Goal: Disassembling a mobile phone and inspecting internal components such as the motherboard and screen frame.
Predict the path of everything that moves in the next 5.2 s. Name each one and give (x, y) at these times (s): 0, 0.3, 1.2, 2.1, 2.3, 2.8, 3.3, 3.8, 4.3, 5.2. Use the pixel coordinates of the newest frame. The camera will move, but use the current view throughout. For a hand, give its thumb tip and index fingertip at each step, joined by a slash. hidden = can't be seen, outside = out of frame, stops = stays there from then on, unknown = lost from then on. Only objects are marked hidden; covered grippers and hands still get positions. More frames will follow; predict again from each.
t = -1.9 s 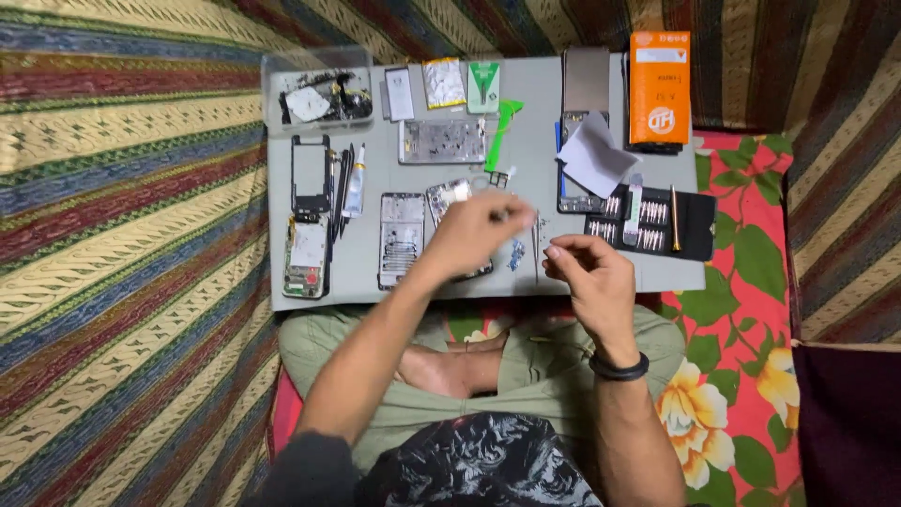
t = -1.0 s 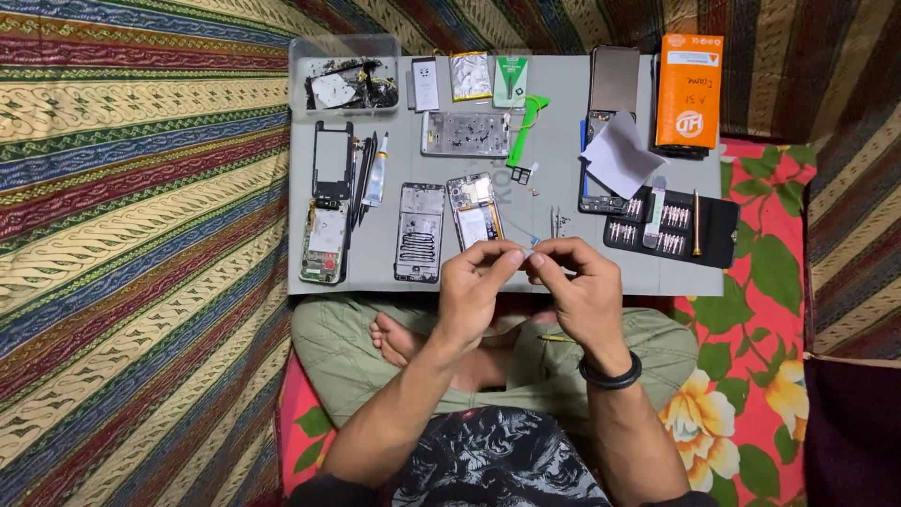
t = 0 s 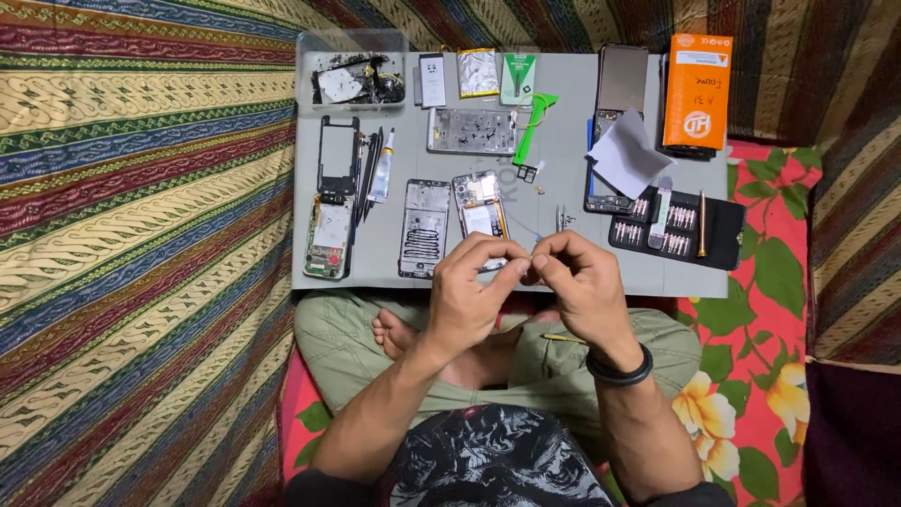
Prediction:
small white adhesive tape piece: (531, 259) (527, 253) (525, 250) (527, 245) (525, 242) (506, 238) (508, 240) (519, 251) (523, 253) (518, 262)
thin black strip: hidden hidden hidden hidden hidden (600, 178) (590, 161) hidden hidden hidden
left hand: (524, 260)/(527, 255) (519, 255)/(521, 249) (519, 254)/(517, 250) (516, 250)/(517, 246) (519, 244)/(520, 243) (499, 241)/(503, 235) (507, 246)/(506, 237) (516, 256)/(514, 250) (514, 259)/(515, 250) (513, 269)/(512, 262)
right hand: (539, 257)/(533, 266) (532, 256)/(530, 257) (533, 249)/(527, 254) (532, 246)/(529, 251) (530, 243)/(527, 248) (620, 175)/(620, 175) (638, 167)/(639, 164) (528, 253)/(528, 243) (534, 255)/(533, 255) (524, 263)/(523, 263)

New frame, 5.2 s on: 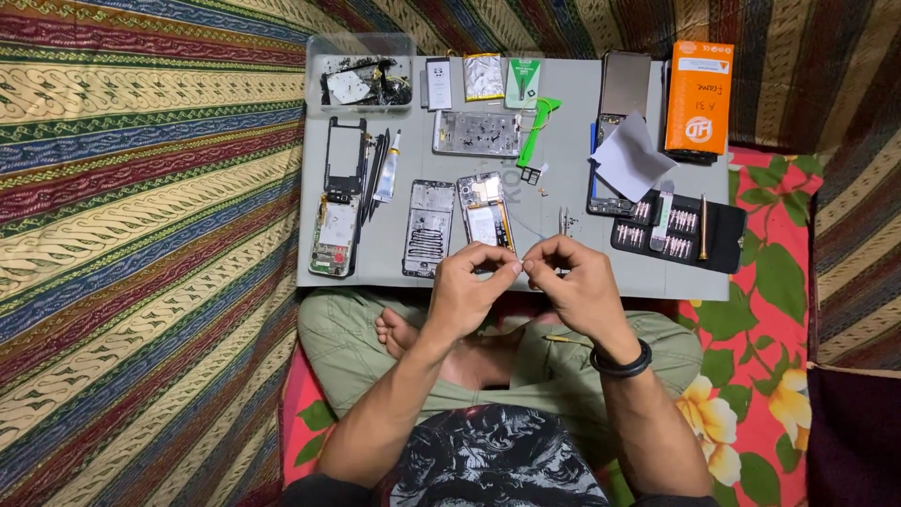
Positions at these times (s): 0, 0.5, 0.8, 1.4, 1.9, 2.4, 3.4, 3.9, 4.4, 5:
small white adhesive tape piece: (522, 263) (515, 258) (515, 262) (524, 276) (523, 276) (528, 281) (527, 267) (528, 263) (543, 273) (539, 289)
left hand: (517, 270)/(517, 263) (512, 265)/(515, 260) (512, 267)/(511, 263) (522, 277)/(519, 271) (519, 275)/(517, 271) (527, 277)/(524, 278) (523, 272)/(520, 263) (523, 266)/(521, 259) (537, 279)/(534, 267) (540, 298)/(535, 281)
right hand: (528, 264)/(528, 264) (526, 264)/(521, 258) (531, 266)/(531, 260) (532, 272)/(528, 276) (534, 275)/(532, 277) (535, 277)/(534, 285) (544, 260)/(542, 266) (553, 259)/(550, 249) (550, 274)/(544, 278) (547, 292)/(538, 296)

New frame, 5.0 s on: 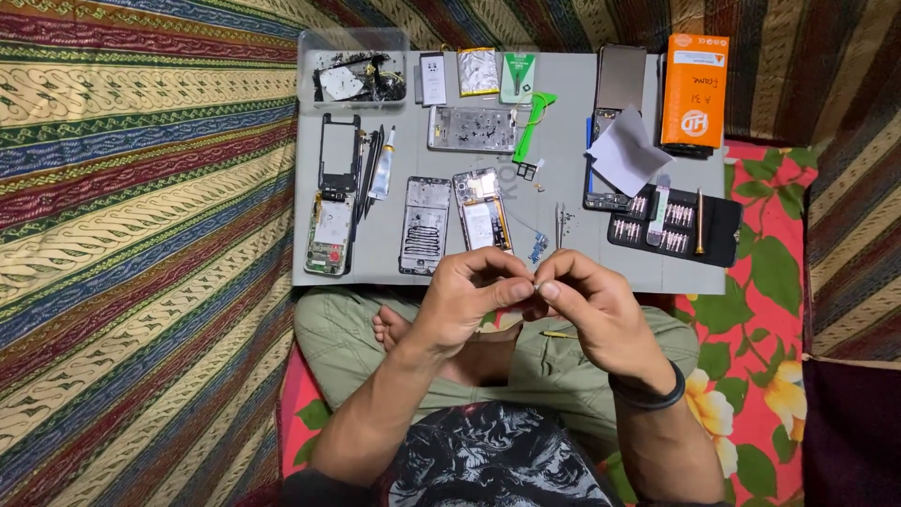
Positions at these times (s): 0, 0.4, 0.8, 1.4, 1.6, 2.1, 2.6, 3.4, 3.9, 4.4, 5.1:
small white adhesive tape piece: (536, 286) (536, 286) (538, 282) (533, 270) (527, 267) (533, 279) (537, 280) (541, 289) (546, 297) stops
left hand: (537, 295)/(533, 278) (541, 283)/(537, 280) (540, 274)/(541, 282) (530, 280)/(524, 267) (525, 274)/(519, 261) (526, 279)/(526, 271) (529, 276)/(535, 275) (537, 296)/(537, 281) (541, 297)/(540, 289) (541, 299)/(539, 297) (531, 304)/(531, 291)
right hand: (544, 288)/(536, 292) (543, 287)/(533, 295) (545, 285)/(535, 293) (550, 274)/(534, 278) (546, 270)/(528, 266) (528, 286)/(535, 269) (539, 283)/(541, 279) (545, 285)/(548, 286) (549, 292)/(554, 293) stops

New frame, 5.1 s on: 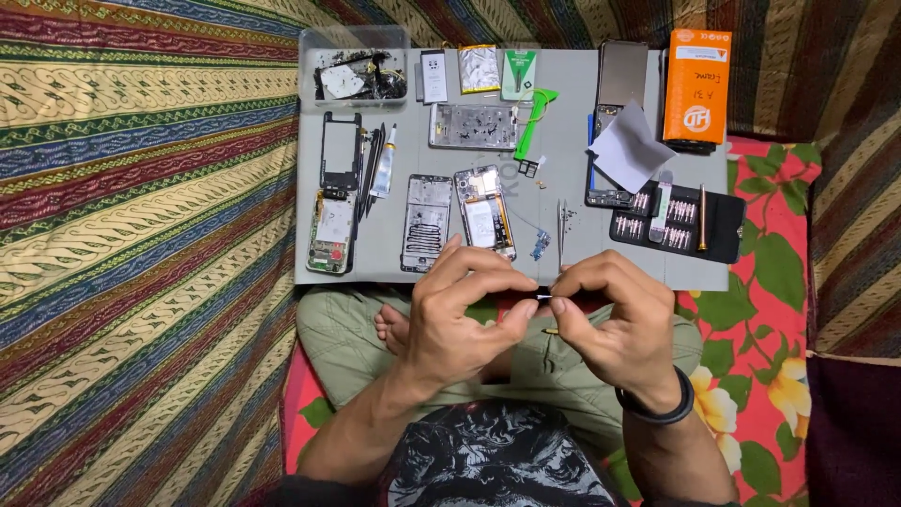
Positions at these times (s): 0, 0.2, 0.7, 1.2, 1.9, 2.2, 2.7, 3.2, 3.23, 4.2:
small white adhesive tape piece: (543, 296) (543, 294) (537, 299) (524, 282) (531, 277) (533, 277) (507, 255) (495, 297) stops
left hand: (532, 301)/(532, 289) (534, 295)/(534, 289) (534, 293)/(531, 294) (510, 276)/(512, 277) (523, 283)/(520, 262) (529, 277)/(527, 271) (506, 264)/(502, 247) (493, 303)/(490, 293) (493, 304)/(491, 294) (504, 304)/(504, 296)
right hand: (554, 290)/(558, 295) (549, 289)/(553, 295) (542, 290)/(542, 293) (540, 291)/(540, 278) (538, 283)/(538, 285) (537, 282)/(537, 284) (568, 261)/(570, 257) (498, 302)/(501, 287) (496, 304)/(499, 287) (508, 296)/(503, 286)

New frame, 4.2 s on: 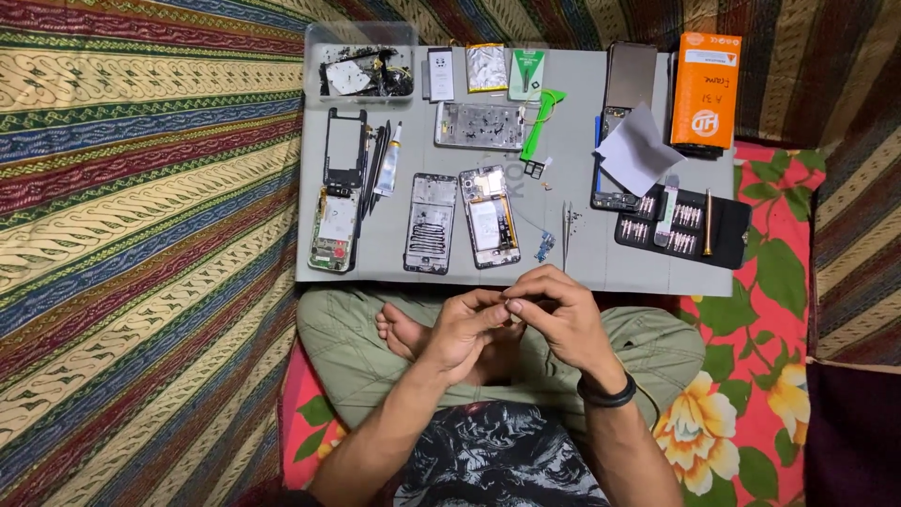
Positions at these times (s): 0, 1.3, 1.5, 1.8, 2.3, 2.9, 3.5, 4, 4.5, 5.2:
small white adhesive tape piece: (505, 300) (509, 291) (509, 288) (512, 279) (519, 281) (519, 283) (520, 282) (521, 281) (523, 280) (499, 273)
left hand: (507, 309)/(508, 300) (509, 299)/(507, 288) (506, 296)/(503, 286) (507, 278)/(505, 272) (514, 279)/(514, 273) (511, 280)/(512, 273) (512, 279)/(514, 272) (519, 286)/(518, 273) (517, 280)/(519, 280) (498, 277)/(495, 267)
right hand: (512, 301)/(508, 290) (514, 294)/(511, 290) (516, 292)/(516, 282) (539, 279)/(540, 267) (532, 274)/(527, 275) (534, 278)/(525, 275) (532, 278)/(531, 270) (528, 279)/(528, 275) (532, 278)/(532, 275) (560, 255)/(564, 251)

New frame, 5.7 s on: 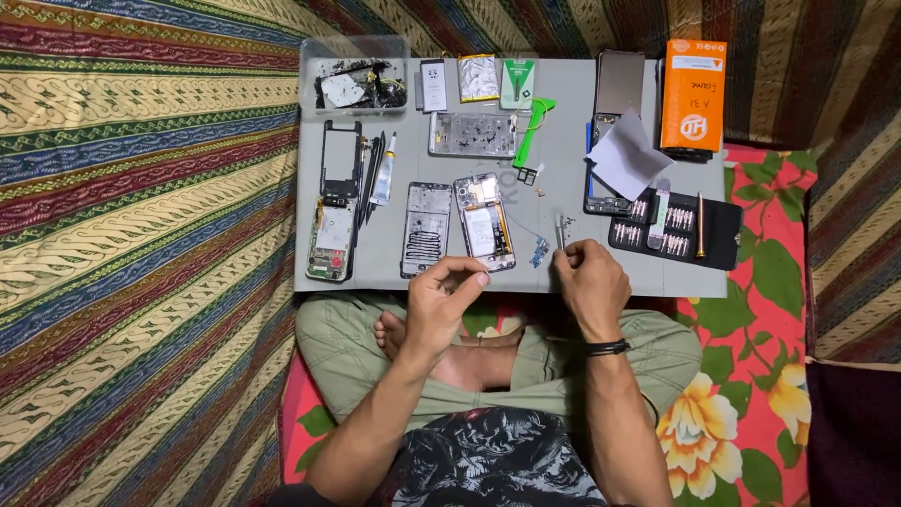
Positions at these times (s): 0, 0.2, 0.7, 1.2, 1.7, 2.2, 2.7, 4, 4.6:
metal tweezers: (560, 244) (582, 246) (567, 327) (527, 347) (531, 349) (535, 349) (532, 349) (550, 322) (567, 297)
small white adhesive tape piece: (489, 275) (488, 272) (499, 289) (504, 309) (508, 310) (510, 310) (507, 304) (533, 286) (557, 263)
left hand: (485, 280)/(484, 270) (483, 275)/(482, 266) (498, 291)/(492, 288) (506, 309)/(502, 310) (513, 314)/(506, 313) (512, 307)/(511, 317) (507, 302)/(509, 308) (471, 257)/(483, 257) (482, 226)/(510, 217)
right hand: (561, 255)/(571, 259) (579, 254)/(588, 251) (587, 335)/(572, 325) (549, 355)/(526, 363) (554, 356)/(529, 366) (560, 356)/(536, 369) (556, 355)/(532, 371) (566, 335)/(548, 341) (573, 305)/(561, 311)

